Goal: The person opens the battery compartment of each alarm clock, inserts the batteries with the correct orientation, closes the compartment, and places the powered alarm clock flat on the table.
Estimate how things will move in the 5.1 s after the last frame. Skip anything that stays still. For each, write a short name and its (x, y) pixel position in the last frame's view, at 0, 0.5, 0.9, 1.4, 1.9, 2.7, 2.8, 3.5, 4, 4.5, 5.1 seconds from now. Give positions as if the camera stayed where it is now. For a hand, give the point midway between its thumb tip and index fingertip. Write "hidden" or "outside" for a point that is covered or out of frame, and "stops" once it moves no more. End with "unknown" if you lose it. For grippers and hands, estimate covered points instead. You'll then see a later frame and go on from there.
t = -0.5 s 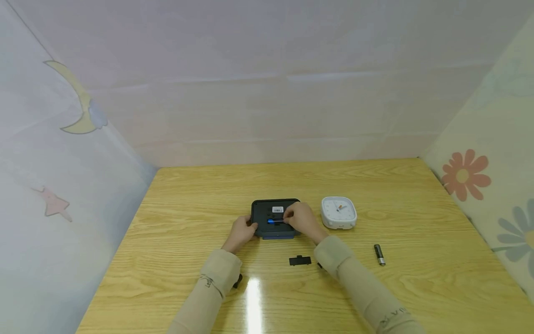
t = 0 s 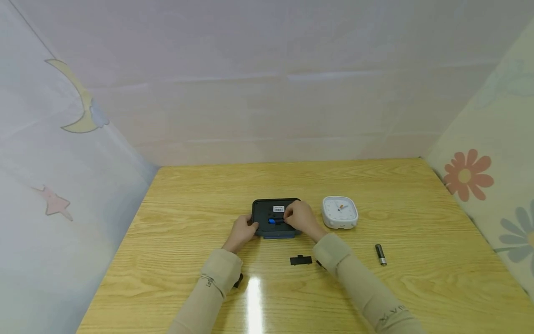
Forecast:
black battery cover: (301, 260) (301, 260) (301, 260) (301, 260) (301, 260) (300, 261) (300, 261) (300, 260) (300, 258) (302, 250) (302, 242)
right hand: (291, 221) (292, 222) (297, 225) (305, 234) (306, 250) (308, 263) (307, 263) (309, 262) (309, 259) (310, 255) (308, 247)

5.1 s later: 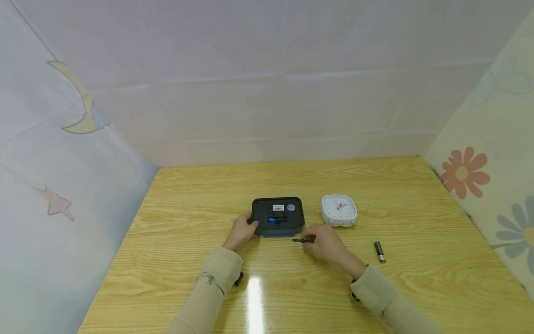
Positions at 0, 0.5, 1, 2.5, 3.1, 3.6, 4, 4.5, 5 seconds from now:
black battery cover: (302, 240) (305, 237) (304, 232) (284, 221) (281, 220) (278, 218) stops
right hand: (308, 245) (306, 241) (302, 237) (286, 223) (283, 222) stops

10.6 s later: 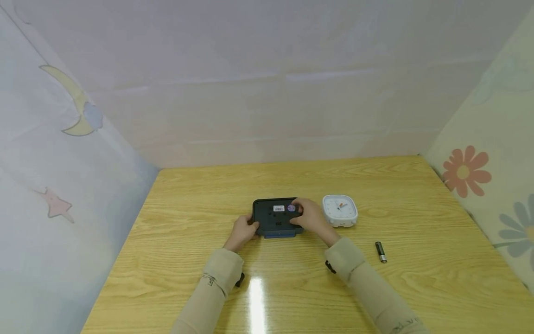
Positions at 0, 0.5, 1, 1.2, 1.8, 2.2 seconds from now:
right hand: (296, 213) (307, 207) (306, 210) (305, 211) (305, 209) (305, 206)

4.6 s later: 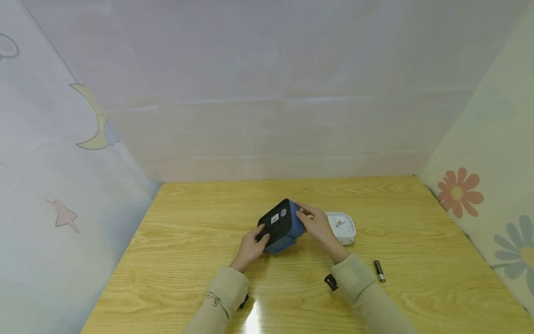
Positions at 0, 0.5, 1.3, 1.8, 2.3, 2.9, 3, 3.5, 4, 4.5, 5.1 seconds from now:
left hand: (272, 230) (270, 229) (270, 226) (273, 218) (274, 218) (279, 217) (279, 217) (282, 216) (281, 216) (277, 216) (274, 217)
right hand: (301, 207) (299, 212) (291, 215) (285, 214) (285, 212) (288, 212) (289, 212) (289, 210) (290, 209) (292, 207) (289, 213)

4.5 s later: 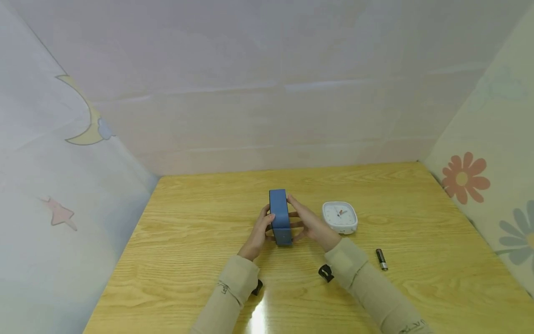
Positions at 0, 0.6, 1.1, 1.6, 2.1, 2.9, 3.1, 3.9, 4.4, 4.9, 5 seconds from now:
left hand: (278, 209) (275, 209) (273, 209) (270, 212) (269, 212) (268, 212) (268, 212) (264, 211) (261, 210) stops
right hand: (292, 198) (290, 205) (288, 205) (289, 207) (289, 211) (295, 218) (296, 219) (301, 218) stops

